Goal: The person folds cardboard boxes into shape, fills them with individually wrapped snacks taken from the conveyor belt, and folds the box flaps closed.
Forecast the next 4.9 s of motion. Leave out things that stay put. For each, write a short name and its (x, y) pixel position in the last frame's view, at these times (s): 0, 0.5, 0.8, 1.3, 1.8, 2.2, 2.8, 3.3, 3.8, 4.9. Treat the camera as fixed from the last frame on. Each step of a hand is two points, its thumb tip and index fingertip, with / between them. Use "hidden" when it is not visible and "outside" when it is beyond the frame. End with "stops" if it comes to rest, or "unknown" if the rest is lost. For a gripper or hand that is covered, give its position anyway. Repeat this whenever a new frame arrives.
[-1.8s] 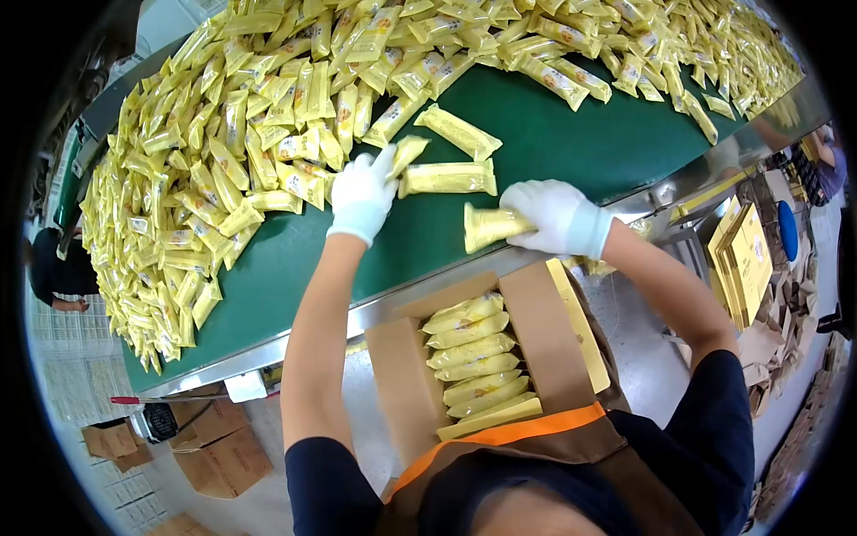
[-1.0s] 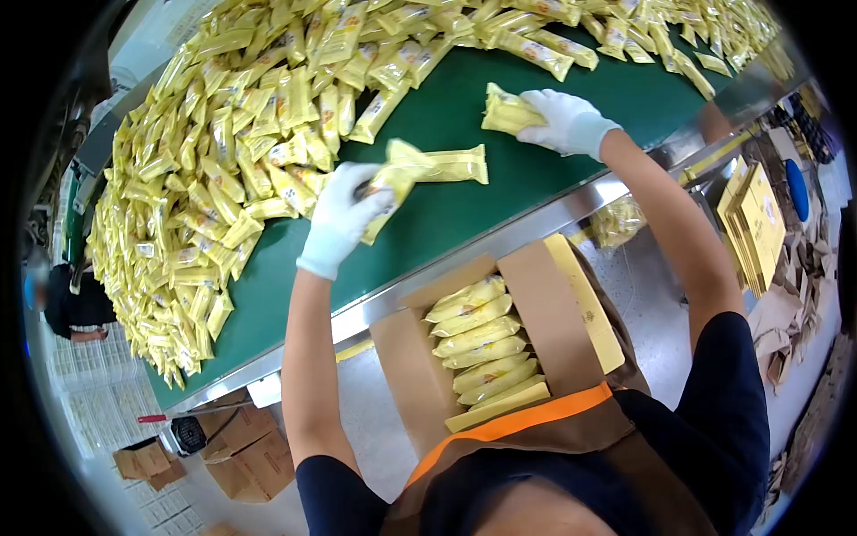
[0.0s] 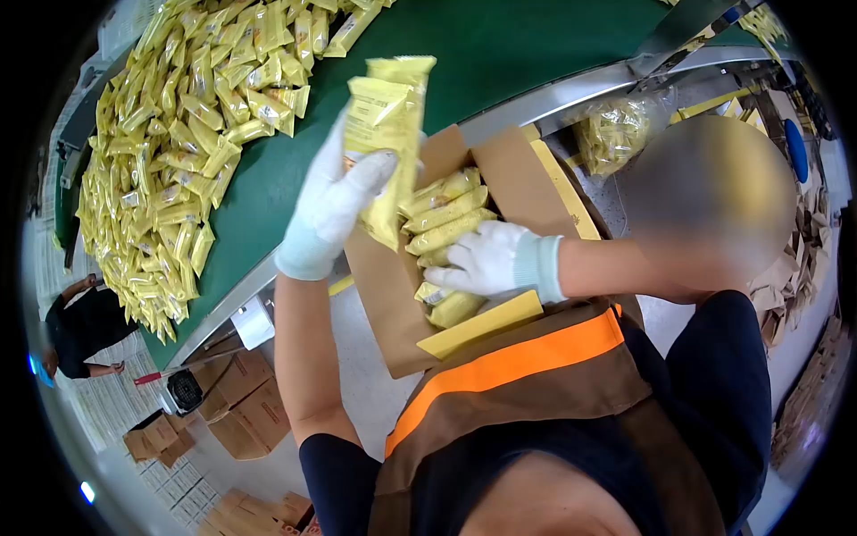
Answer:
yellow cardboard box of snacks: (462, 255) (462, 255) (462, 255) (471, 266) (463, 249) (463, 249) (463, 249) (463, 249) (462, 259) (450, 272)
bunch of yellow wrapped snacks: (386, 141) (398, 159) (521, 157) (458, 182) (441, 203) hidden hidden hidden hidden hidden
yellow wrapped snack: hidden hidden hidden (725, 224) (555, 36) (557, 46) (557, 46) (557, 46) (542, 57) (547, 212)
yellow wrapped snack: outside outside outside outside outside outside (429, 239) hidden hidden hidden
left hand: (389, 153)/(390, 105) (358, 169)/(381, 116) (472, 178)/(451, 127) (457, 205)/(441, 161) (471, 260)/(472, 218) (475, 263)/(479, 221) (477, 281)/(485, 250) (461, 266)/(457, 220) (449, 251)/(432, 208) (425, 283)/(386, 238)
right hand: (469, 299)/(438, 272) (448, 219)/(444, 161) (615, 226)/(620, 175) (724, 261)/(711, 225) (575, 61)/(570, 27) outside (454, 236)/(428, 231) (464, 159)/(431, 149) (556, 71)/(544, 37) (549, 246)/(540, 206)

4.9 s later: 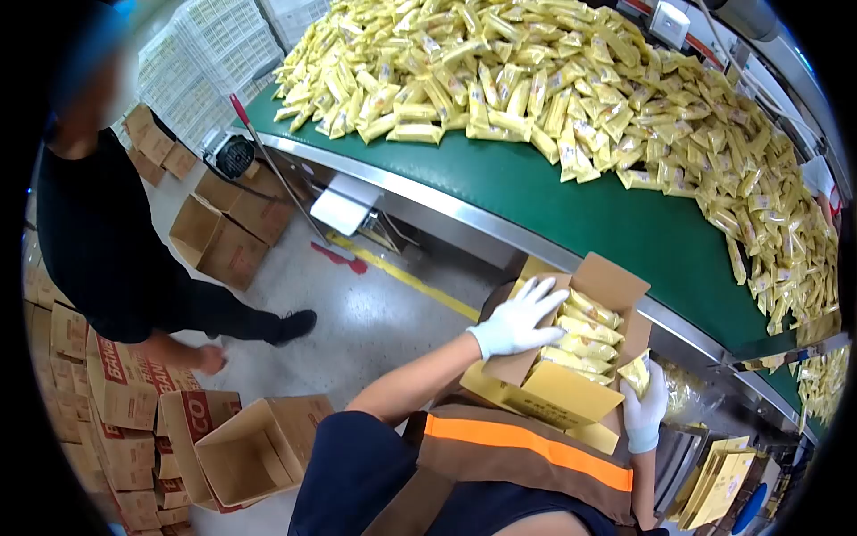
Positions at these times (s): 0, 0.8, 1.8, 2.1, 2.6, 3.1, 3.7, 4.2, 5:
yellow cardboard box of snacks: (569, 346) (589, 349) (599, 372) (745, 333) hidden hidden hidden hidden hidden
yellow printed folding carton: hidden hidden hidden (531, 376) (564, 354) (564, 354) (564, 354) (545, 349) (539, 345)
yellow wrapped snack: (635, 373) (627, 379) (565, 402) (707, 452) hidden hidden (600, 413) (619, 418) (617, 430)
left hand: (557, 335)/(563, 290) (550, 336)/(563, 295) (552, 299)/(562, 279) (523, 329)/(527, 303) (530, 322)/(540, 312) (519, 319)/(532, 307) (524, 333)/(537, 316) (500, 313)/(501, 285) (497, 328)/(494, 311)
right hand: (626, 386)/(643, 362) (628, 396)/(638, 365) (585, 409)/(580, 392) (730, 445)/(738, 430) unknown

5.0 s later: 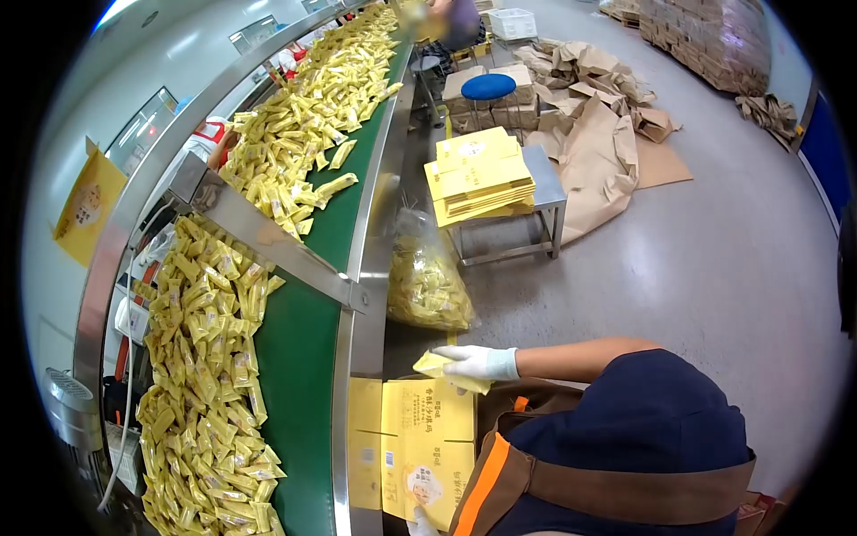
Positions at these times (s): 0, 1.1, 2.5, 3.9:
yellow printed folding carton: (428, 445) (426, 438) (437, 467) (360, 517)
left hand: (418, 507)/(409, 506) (401, 462)/(385, 454) (405, 516)/(388, 526) outside

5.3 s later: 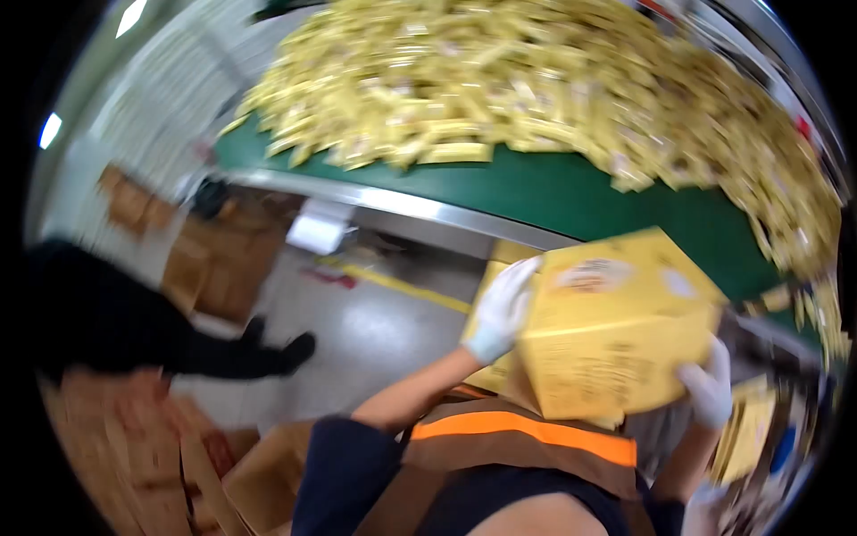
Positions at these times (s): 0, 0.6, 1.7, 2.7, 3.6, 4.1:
yellow printed folding carton: (616, 328) (581, 327) (560, 278) stops
yellow wrapped snack: hidden hidden hidden (507, 160) (538, 158) (549, 199)
yellow wrapped snack: hidden hidden hidden (594, 212) (642, 228) (648, 217)
left hand: (532, 297)/(545, 265) (530, 318)/(546, 274) (529, 147)/(519, 126) (486, 175)/(496, 146) (533, 176)/(539, 150) (534, 201)/(547, 184)
right hand: (675, 366)/(660, 330) (574, 366)/(581, 338) (603, 157)/(617, 136) (564, 146)/(566, 127) (642, 222)/(649, 206) (651, 235)/(666, 216)

